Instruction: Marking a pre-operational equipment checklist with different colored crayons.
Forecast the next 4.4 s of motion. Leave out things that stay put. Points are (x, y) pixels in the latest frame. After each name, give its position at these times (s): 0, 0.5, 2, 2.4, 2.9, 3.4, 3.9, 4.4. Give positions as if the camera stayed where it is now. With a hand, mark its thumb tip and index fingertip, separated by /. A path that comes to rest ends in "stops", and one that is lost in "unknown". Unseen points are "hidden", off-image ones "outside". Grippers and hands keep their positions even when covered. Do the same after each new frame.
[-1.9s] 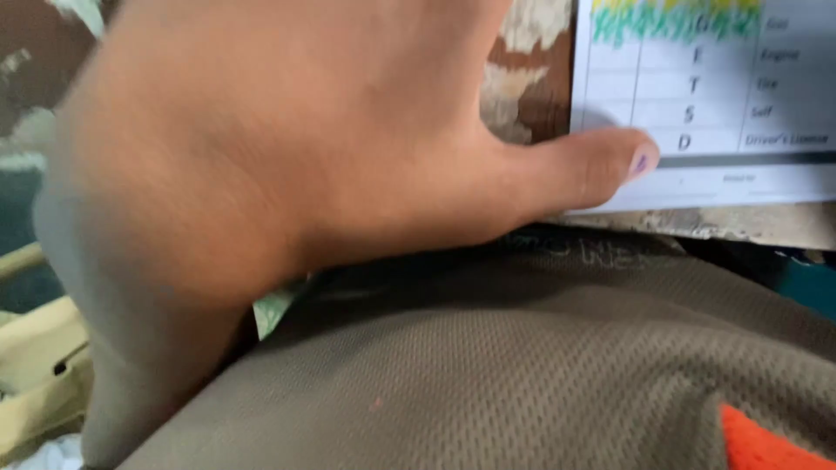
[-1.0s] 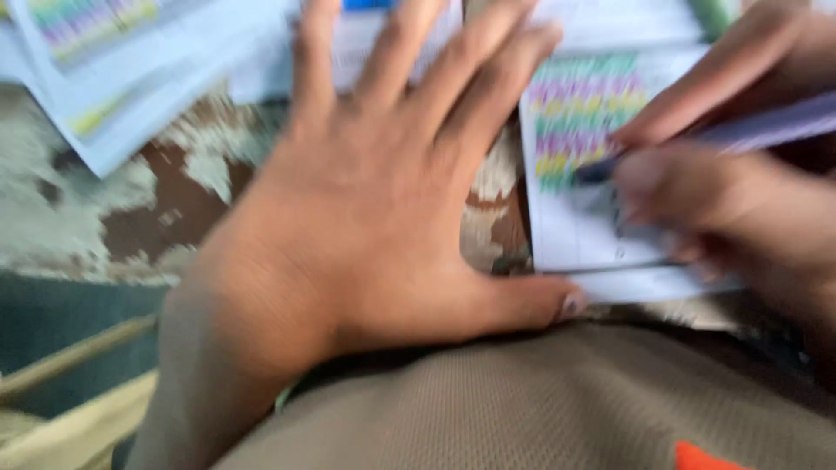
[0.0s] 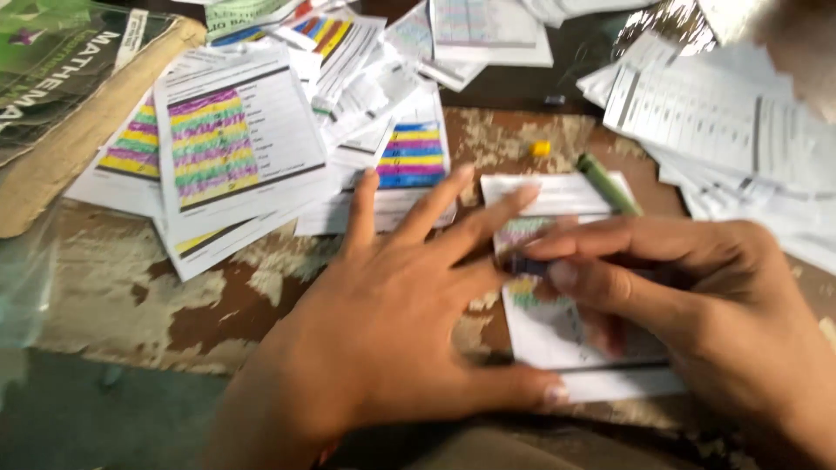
purple crayon: (614, 270) (616, 263) (624, 301) (598, 290) (587, 291) (588, 291) (591, 296) (599, 293)
left hand: (549, 392)/(514, 229) (547, 392)/(512, 206) (534, 387)/(507, 198) (530, 380)/(502, 197) (527, 385)/(498, 198) stops
right hand: (580, 280)/(556, 249) (591, 265)/(581, 243) (555, 295)/(578, 280) (532, 302)/(533, 284) (534, 299)/(532, 281) (533, 306)/(529, 290) (533, 299)/(530, 283) (534, 297)/(535, 289)

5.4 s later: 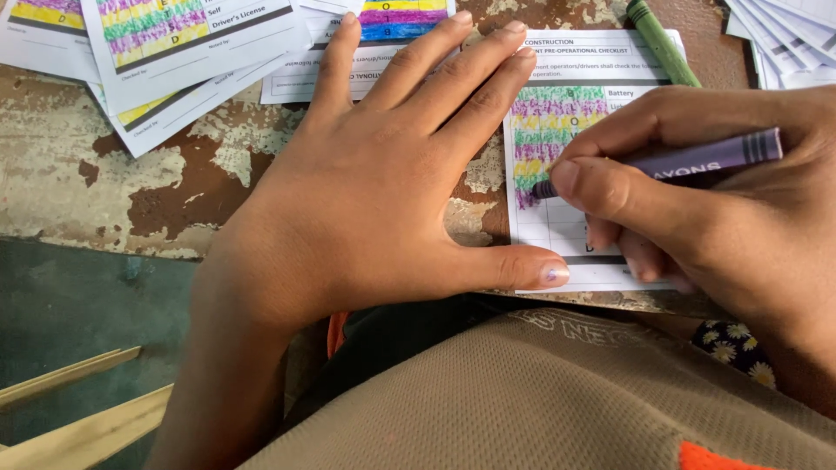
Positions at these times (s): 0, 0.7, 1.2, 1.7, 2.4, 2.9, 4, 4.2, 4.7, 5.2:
purple crayon: (660, 166) (667, 161) (682, 163) (679, 161) (696, 149) (702, 146) (702, 150) (700, 162) (710, 145) (711, 146)
left hand: (546, 284)/(512, 51) (549, 280)/(507, 48) (548, 277)/(509, 50) (544, 276)/(506, 51) (540, 269)/(504, 55) (539, 268)/(504, 53) (537, 260)/(503, 55) stops
right hand: (566, 183)/(572, 173) (577, 160)/(573, 158) (591, 160)/(586, 162) (587, 162)/(580, 164) (600, 162)/(584, 167) (608, 157)/(592, 167) (613, 168)/(620, 161) (610, 168)/(620, 165) (628, 154)/(627, 147) (630, 160)/(629, 157)

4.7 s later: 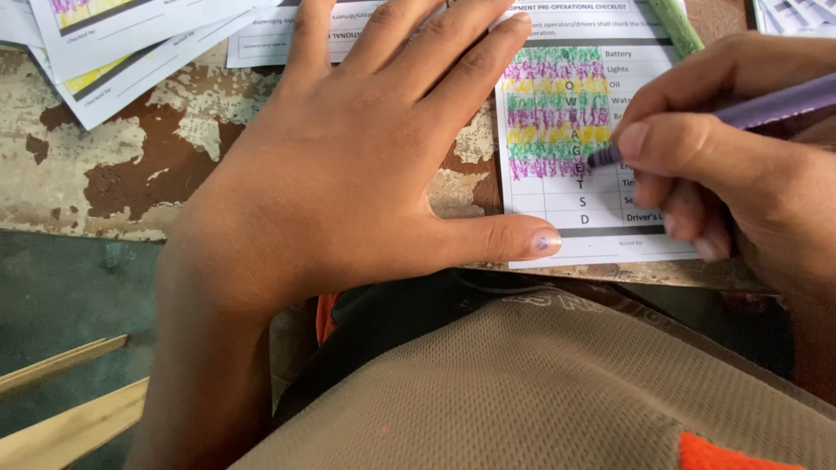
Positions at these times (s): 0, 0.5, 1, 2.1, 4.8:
purple crayon: (725, 119) (727, 120) (731, 126) (730, 127) (699, 51)
left hand: (540, 245)/(501, 16) (535, 250)/(498, 17) (537, 244)/(497, 18) (533, 250)/(500, 17) (515, 249)/(486, 37)
right hand: (635, 129)/(633, 121) (637, 136)/(635, 132) (641, 137)/(632, 133) (649, 133)/(651, 126) unknown

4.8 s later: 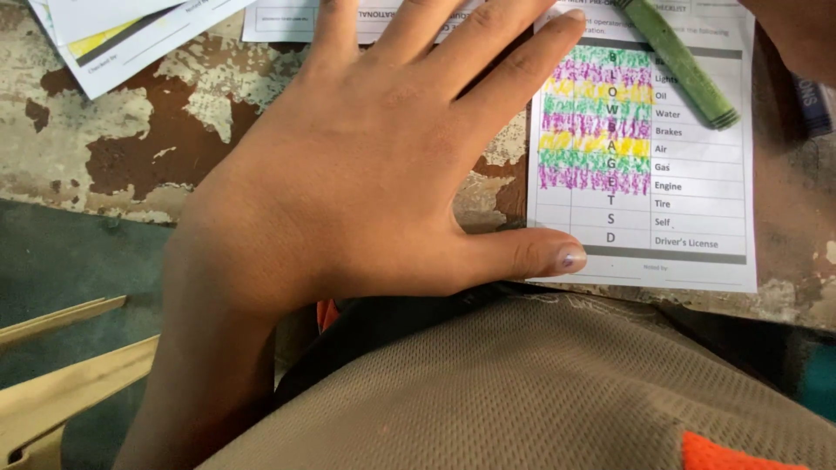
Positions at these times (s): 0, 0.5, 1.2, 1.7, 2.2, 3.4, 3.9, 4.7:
yellow crayon stub: hidden hidden (658, 84) (595, 150) (587, 172) (591, 155) (579, 167) (592, 164)
left hand: (563, 253)/(560, 14) (567, 263)/(550, 23) (601, 217)/(570, 10) (592, 227)/(569, 12) (603, 219)/(575, 12) unknown

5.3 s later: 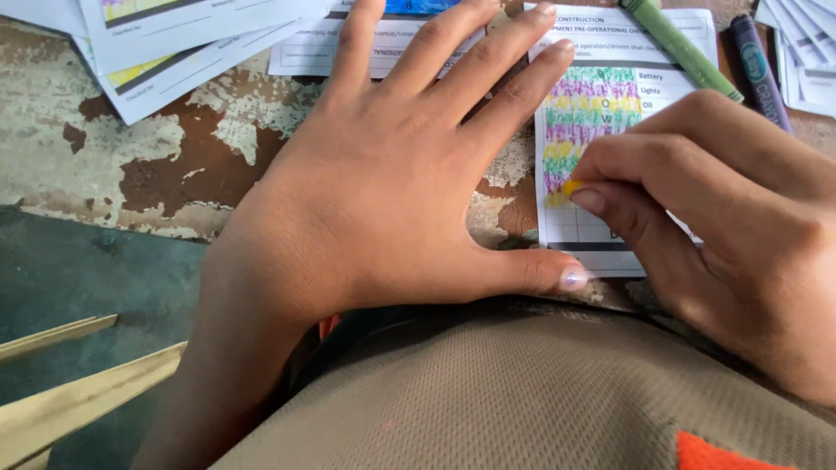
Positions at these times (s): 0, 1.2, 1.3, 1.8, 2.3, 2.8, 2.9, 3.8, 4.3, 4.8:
yellow crayon stub: (572, 188) (593, 183) (594, 183) (592, 198) (589, 176) (595, 188) (601, 175) (610, 191) (606, 175) (618, 193)
left hand: (573, 281)/(551, 40) (578, 271)/(552, 37) (580, 269)/(550, 34) (582, 275)/(554, 35) (577, 270)/(546, 39) (574, 268)/(543, 40) (571, 266)/(543, 43) (572, 261)/(547, 44) (571, 266)/(548, 43) (566, 261)/(552, 43)
right hand: (581, 194)/(590, 165) (595, 186)/(608, 160) (598, 187)/(608, 160) (595, 195)/(608, 166) (593, 187)/(600, 158) (606, 193)/(610, 165) (606, 190)/(612, 161) (619, 197)/(621, 167) (612, 191)/(619, 163) (632, 197)/(633, 171)

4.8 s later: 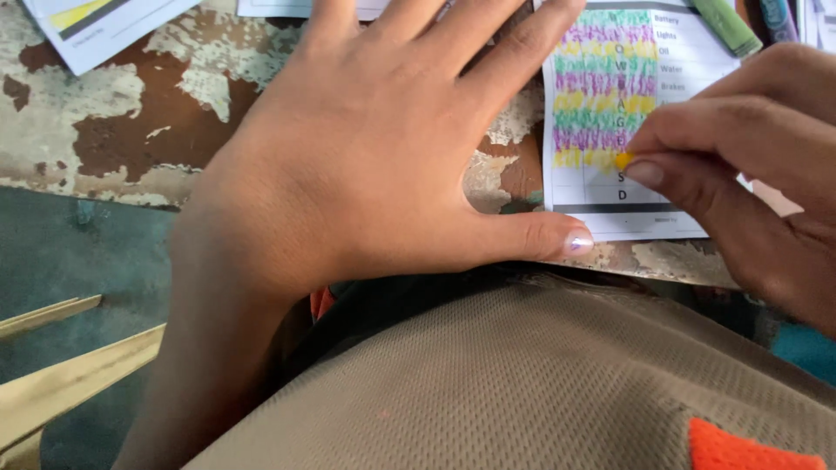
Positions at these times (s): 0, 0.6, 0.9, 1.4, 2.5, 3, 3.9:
yellow crayon stub: (623, 161) (625, 155) (624, 155) (641, 158) (646, 147) (648, 139) (645, 162)
left hand: (568, 235)/outside (558, 244)/(551, 1) (572, 238)/outside (568, 242)/outside (579, 236)/(562, 11) (578, 239)/(573, 2) (572, 243)/(575, 9)
right hand: (637, 165)/(640, 136) (637, 165)/(641, 132) (638, 168)/(640, 134) (649, 173)/(657, 137) (651, 167)/(655, 130) (651, 157)/(662, 123) (650, 184)/(661, 141)

